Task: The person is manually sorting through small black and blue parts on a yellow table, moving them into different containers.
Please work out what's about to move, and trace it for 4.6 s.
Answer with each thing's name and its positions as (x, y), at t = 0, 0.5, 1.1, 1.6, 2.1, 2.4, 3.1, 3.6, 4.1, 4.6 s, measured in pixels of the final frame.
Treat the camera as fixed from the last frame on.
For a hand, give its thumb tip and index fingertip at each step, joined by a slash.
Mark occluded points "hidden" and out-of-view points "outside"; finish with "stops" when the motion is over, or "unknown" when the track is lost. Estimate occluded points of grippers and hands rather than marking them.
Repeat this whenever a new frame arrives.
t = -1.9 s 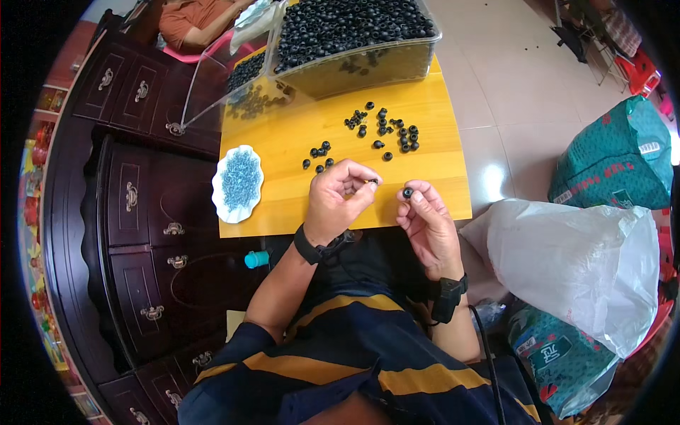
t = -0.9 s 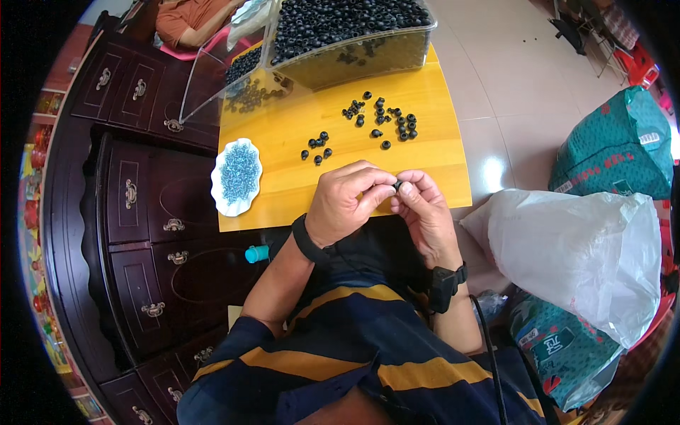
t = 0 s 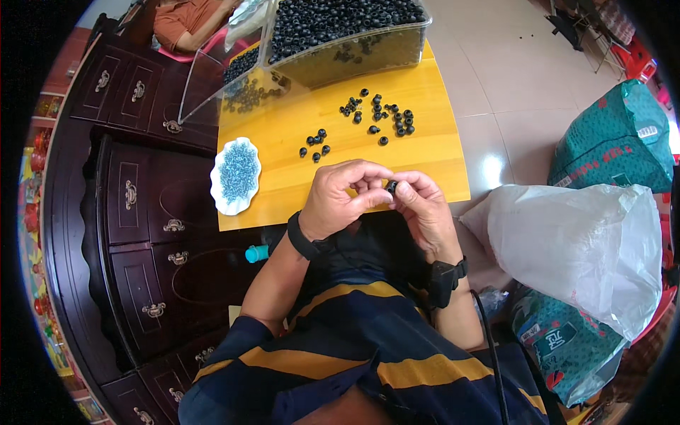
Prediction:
round black plastic cap: (392, 187) hidden hidden (382, 204) hidden hidden hidden (370, 199) (298, 168) (303, 164)
left hand: (386, 192)/(385, 181) (386, 207)/(386, 196) (388, 212)/(393, 199) (390, 215)/(389, 204) (382, 212)/(382, 197) (390, 216)/(388, 201) (387, 215)/(386, 204) (380, 206)/(382, 192) (304, 174)/(303, 164) (306, 171)/(304, 160)
right hand: (403, 183)/(395, 177) (394, 192)/(395, 186) (394, 199)/(401, 196) (395, 200)/(398, 197) (386, 198)/(393, 195) (392, 202)/(400, 199) (389, 201)/(396, 199) (384, 197)/(394, 194) (386, 192)/(389, 194) (386, 192)/(388, 194)

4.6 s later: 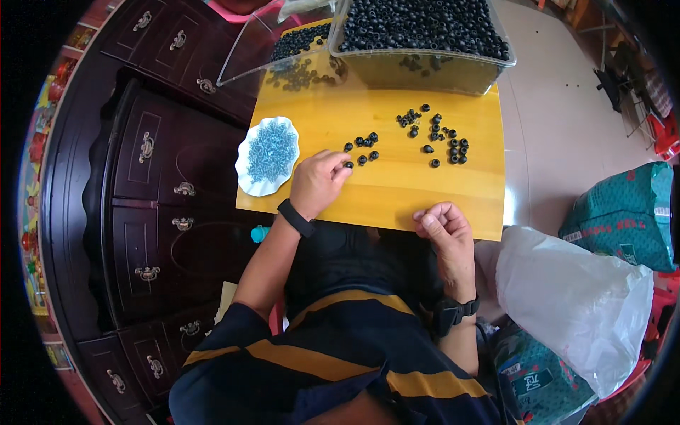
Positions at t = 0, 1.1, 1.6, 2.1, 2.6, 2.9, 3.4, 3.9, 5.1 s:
round black plastic cap: (348, 165) hidden hidden (359, 156) stops
round black plastic cap: (412, 134) (412, 135) (409, 140) (430, 172) (453, 211) (451, 207) stops
left hand: (346, 170)/(347, 158) (413, 142)/(416, 131) (408, 144)/(408, 138) (435, 208)/(441, 199) (413, 129)/(417, 123) (409, 123)/(414, 119) (409, 124)/(410, 122) (406, 122)/(408, 121) (414, 134)/(414, 133)

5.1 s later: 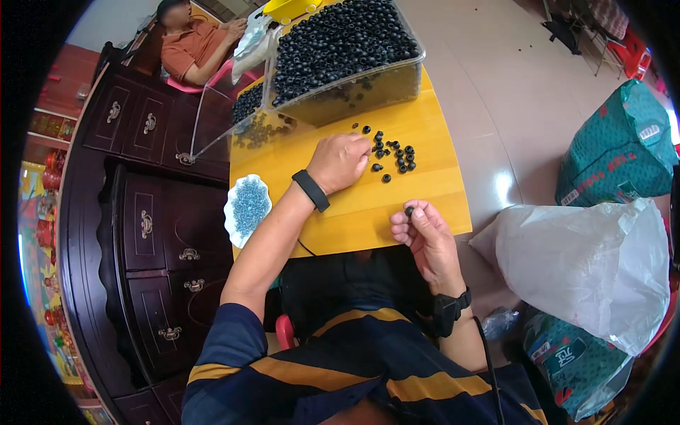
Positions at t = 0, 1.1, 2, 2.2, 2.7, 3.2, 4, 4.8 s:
round black plastic cap: (409, 211) (410, 210) (403, 212) (404, 212) (401, 213) (399, 214) stops
small black plastic insert: hidden hidden (391, 204) (400, 209) (398, 213) (396, 217) hidden hidden
left hand: (364, 156)/(364, 155) (365, 172)/(364, 168) (390, 207)/(392, 203) (396, 211)/(399, 206) (393, 216)/(394, 210) (393, 217)/(391, 213) (354, 123)/(350, 123) (362, 173)/(362, 168)
right hand: (417, 208)/(407, 207) (419, 208)/(408, 206) (416, 212)/(402, 204) (411, 212)/(396, 205) stops

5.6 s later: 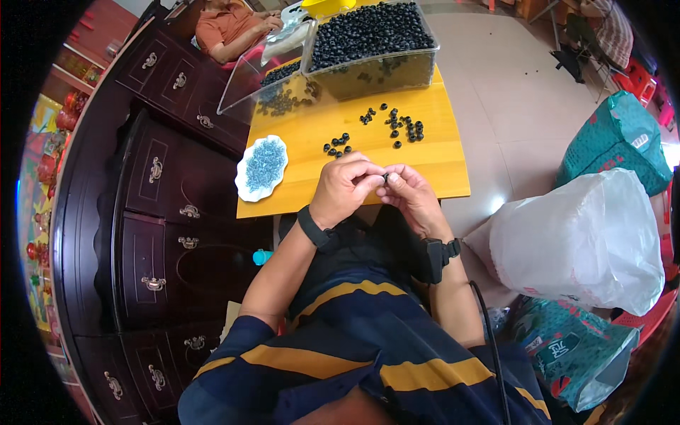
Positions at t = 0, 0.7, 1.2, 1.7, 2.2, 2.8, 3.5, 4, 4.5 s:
round black plastic cap: (386, 177) (368, 183) (361, 195) (354, 199) (357, 199) (362, 226) hidden hidden hidden
small black plastic insert: (382, 176) (364, 184) hidden hidden hidden hidden hidden hidden hidden
handful of black plastic caps: (338, 146) (338, 146) (338, 146) (338, 146) (338, 146) (341, 144) (365, 186) (378, 212) (377, 213)
left hand: (378, 180)/(381, 173) (361, 189)/(358, 183) (359, 205)/(360, 185) (355, 206)/(353, 196) (358, 206)/(355, 197) (336, 166)/(340, 146) (368, 216)/(371, 188) (342, 158)/(341, 131) (351, 172)/(339, 145)
right hand: (392, 174)/(384, 173) (377, 182)/(373, 178) (368, 191)/(368, 188) (359, 195)/(364, 194) (363, 195)/(366, 197) (363, 213)/(354, 214) (384, 194)/(369, 192) (382, 195)/(367, 195) (382, 195)/(364, 197)

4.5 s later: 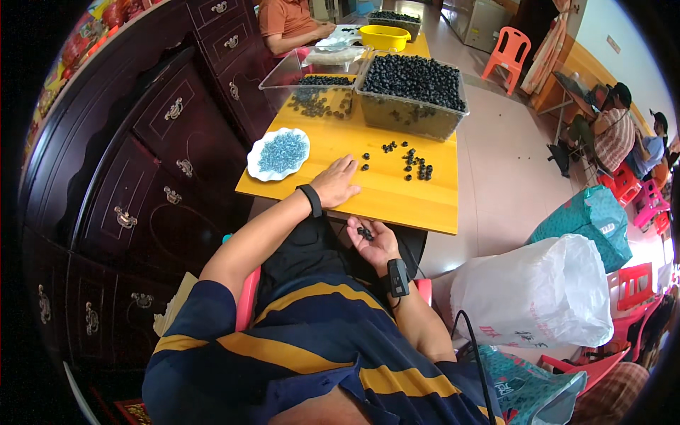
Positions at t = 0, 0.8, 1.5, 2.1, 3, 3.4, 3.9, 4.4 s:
handful of black plastic caps: (364, 233) (353, 231) (361, 229) (359, 227) (364, 237) (351, 133) hidden hidden
left hand: (357, 188)/(354, 162) (348, 179)/(354, 159) (369, 192)/(374, 169) (371, 202)/(369, 176) (304, 192)/(309, 187) (299, 204)/(304, 200) (276, 200)/(278, 190) (281, 159)/(283, 144)
right hand: (374, 218)/(358, 214) (361, 217)/(344, 213) (366, 215)/(358, 211) (365, 213)/(353, 209) (367, 216)/(358, 219) (358, 115)/(343, 111) (362, 47)/(364, 59) (322, 149)/(322, 155)

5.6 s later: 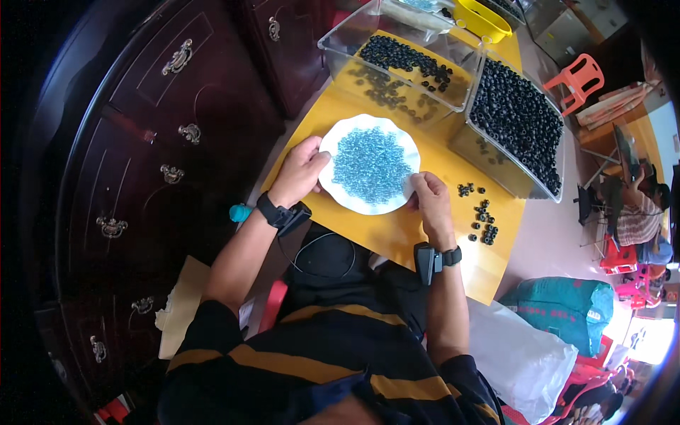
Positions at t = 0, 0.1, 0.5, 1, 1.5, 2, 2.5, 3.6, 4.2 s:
white scalloped dish of blue parts: (369, 164) (367, 164) (383, 165) (378, 163) (374, 165) (364, 153) stops
left hand: (327, 153)/(330, 155) (329, 154)/(333, 155) (340, 152)/(345, 153) (338, 151)/(339, 155) (332, 156)/(333, 159) (326, 147)/(326, 148) (326, 136)/(325, 118) (357, 156)/(361, 151) (356, 149)/(360, 145)
right hand: (413, 175)/(404, 184) (413, 177)/(405, 186) (428, 177)/(419, 187) (426, 173)/(418, 183) (420, 172)/(412, 182) (407, 160)/(402, 171) (415, 172)/(409, 179) (438, 238)/(431, 237) (436, 231)/(431, 229)

